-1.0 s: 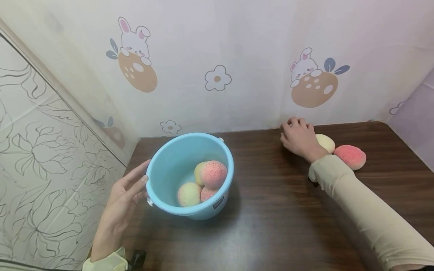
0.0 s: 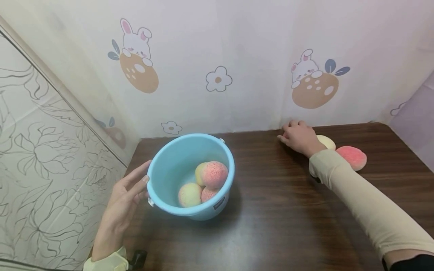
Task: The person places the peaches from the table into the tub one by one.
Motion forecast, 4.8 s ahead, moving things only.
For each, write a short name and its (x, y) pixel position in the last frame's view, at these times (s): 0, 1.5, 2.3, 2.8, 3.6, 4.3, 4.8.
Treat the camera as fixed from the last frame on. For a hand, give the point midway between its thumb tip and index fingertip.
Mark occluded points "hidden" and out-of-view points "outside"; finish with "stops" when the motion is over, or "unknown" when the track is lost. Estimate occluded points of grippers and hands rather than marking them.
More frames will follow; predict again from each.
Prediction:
pink speckled peach: hidden (265, 131) (248, 132) (237, 135) (212, 155) (183, 173) (178, 182)
right hand: (290, 136) (263, 130) (245, 133) (233, 136) (207, 158) (176, 183) (171, 191)

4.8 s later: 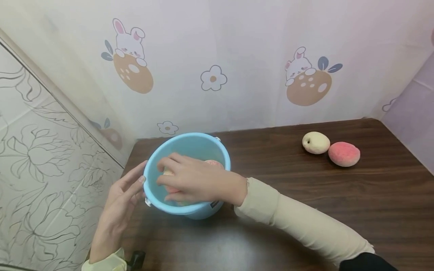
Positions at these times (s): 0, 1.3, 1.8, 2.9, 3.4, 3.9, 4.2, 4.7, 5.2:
pink speckled peach: (174, 181) hidden (189, 196) stops
right hand: (168, 190) (179, 202) (175, 189) (202, 148) (224, 137) (243, 136) (255, 134) (274, 134) (289, 135)

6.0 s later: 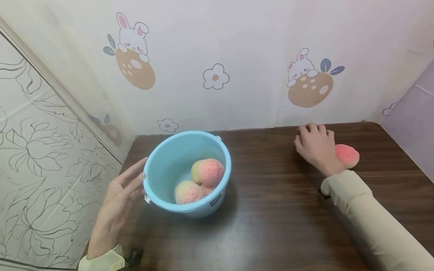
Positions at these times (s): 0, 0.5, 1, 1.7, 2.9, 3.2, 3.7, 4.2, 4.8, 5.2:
pale yellow peach with a blush: hidden hidden hidden hidden (252, 120) (243, 124) (217, 127) (188, 142) (178, 160) (176, 169)
right hand: (307, 134) (310, 139) (309, 140) (300, 136) (251, 123) (240, 126) (212, 131) (183, 145) (175, 167) (173, 178)

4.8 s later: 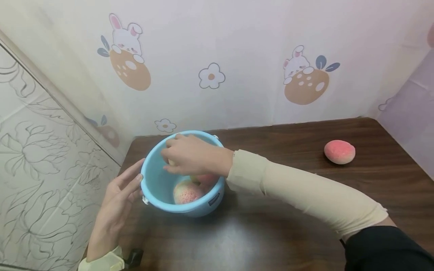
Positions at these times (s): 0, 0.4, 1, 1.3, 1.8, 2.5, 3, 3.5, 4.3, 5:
pale yellow peach with a blush: (175, 160) (174, 170) (174, 173) (176, 174) (178, 169) stops
right hand: (172, 168) (171, 179) (173, 180) (177, 177) (180, 174) (189, 161) (200, 153) (218, 146) (254, 140) (283, 138)

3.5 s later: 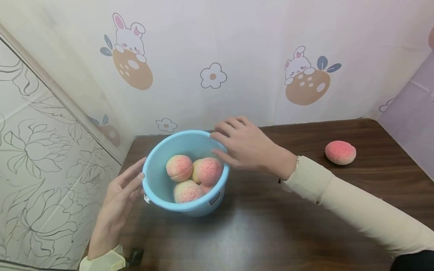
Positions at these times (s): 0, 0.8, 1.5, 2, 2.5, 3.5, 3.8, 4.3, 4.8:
right hand: (219, 145) (255, 139) (284, 138) (306, 140) (323, 143) (332, 145) stops

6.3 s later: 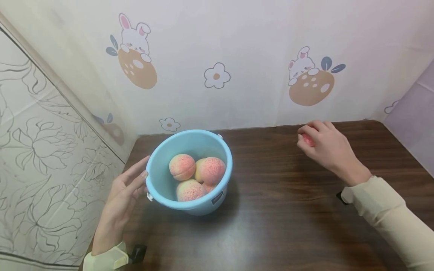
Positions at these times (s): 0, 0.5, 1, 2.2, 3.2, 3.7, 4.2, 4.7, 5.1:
bright pink peach: (310, 140) (293, 135) (269, 129) (198, 147) (177, 171) (179, 170) stops
right hand: (308, 136) (290, 132) (264, 129) (196, 154) (174, 183) (174, 184) (175, 170) (200, 153) (215, 145)

